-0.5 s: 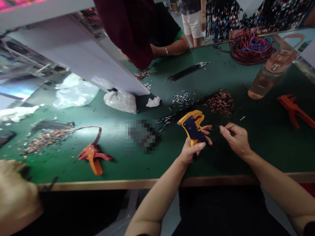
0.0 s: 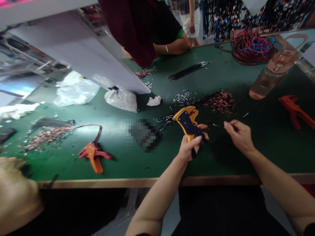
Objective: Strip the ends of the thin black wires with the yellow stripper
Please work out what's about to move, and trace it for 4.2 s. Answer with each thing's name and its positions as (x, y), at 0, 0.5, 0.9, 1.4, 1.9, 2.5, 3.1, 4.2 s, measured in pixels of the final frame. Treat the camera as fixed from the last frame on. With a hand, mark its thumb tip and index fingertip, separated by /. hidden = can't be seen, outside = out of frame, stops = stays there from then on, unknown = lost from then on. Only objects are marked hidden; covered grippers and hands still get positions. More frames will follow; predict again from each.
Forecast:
yellow and blue wire stripper: (187, 122) (191, 121) (199, 125) (196, 123) (203, 128) (204, 129) (198, 127) (209, 137)
thin black wire: (231, 124) (232, 124) (225, 128) (223, 129) (234, 127) (227, 133) (230, 129) (231, 121)
left hand: (201, 138)/(203, 128) (204, 136)/(205, 125) (208, 144)/(214, 131) (206, 141)/(210, 129) (210, 146)/(215, 135) (212, 148)/(214, 139) (210, 142)/(206, 143) (213, 160)/(217, 149)
right hand: (223, 123)/(224, 131) (223, 123)/(224, 129) (216, 128)/(218, 133) (215, 131)/(215, 134) (223, 126)/(223, 131) (217, 133)/(216, 139) (220, 130)/(221, 137) (227, 122)/(225, 129)

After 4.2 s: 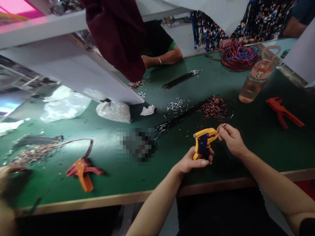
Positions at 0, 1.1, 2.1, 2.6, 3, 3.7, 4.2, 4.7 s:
yellow and blue wire stripper: (203, 142) (195, 134) (199, 136) (198, 136) (199, 137) (201, 140) (203, 141) (205, 142)
thin black wire: (222, 126) (218, 131) (220, 137) (218, 139) (218, 137) (222, 131) stops
left hand: (207, 165)/(212, 154) (203, 153)/(208, 137) (208, 158)/(211, 145) (211, 153)/(208, 148) (210, 151)/(205, 151) (208, 163)/(212, 150) (210, 165)/(213, 152) (214, 160)/(210, 158)
right hand: (218, 126)/(218, 133) (211, 133)/(214, 138) (210, 138)/(210, 141) (209, 139)/(211, 147) (209, 139)/(212, 146) (221, 130)/(222, 132) (217, 129)/(219, 133) (218, 128)/(220, 133)

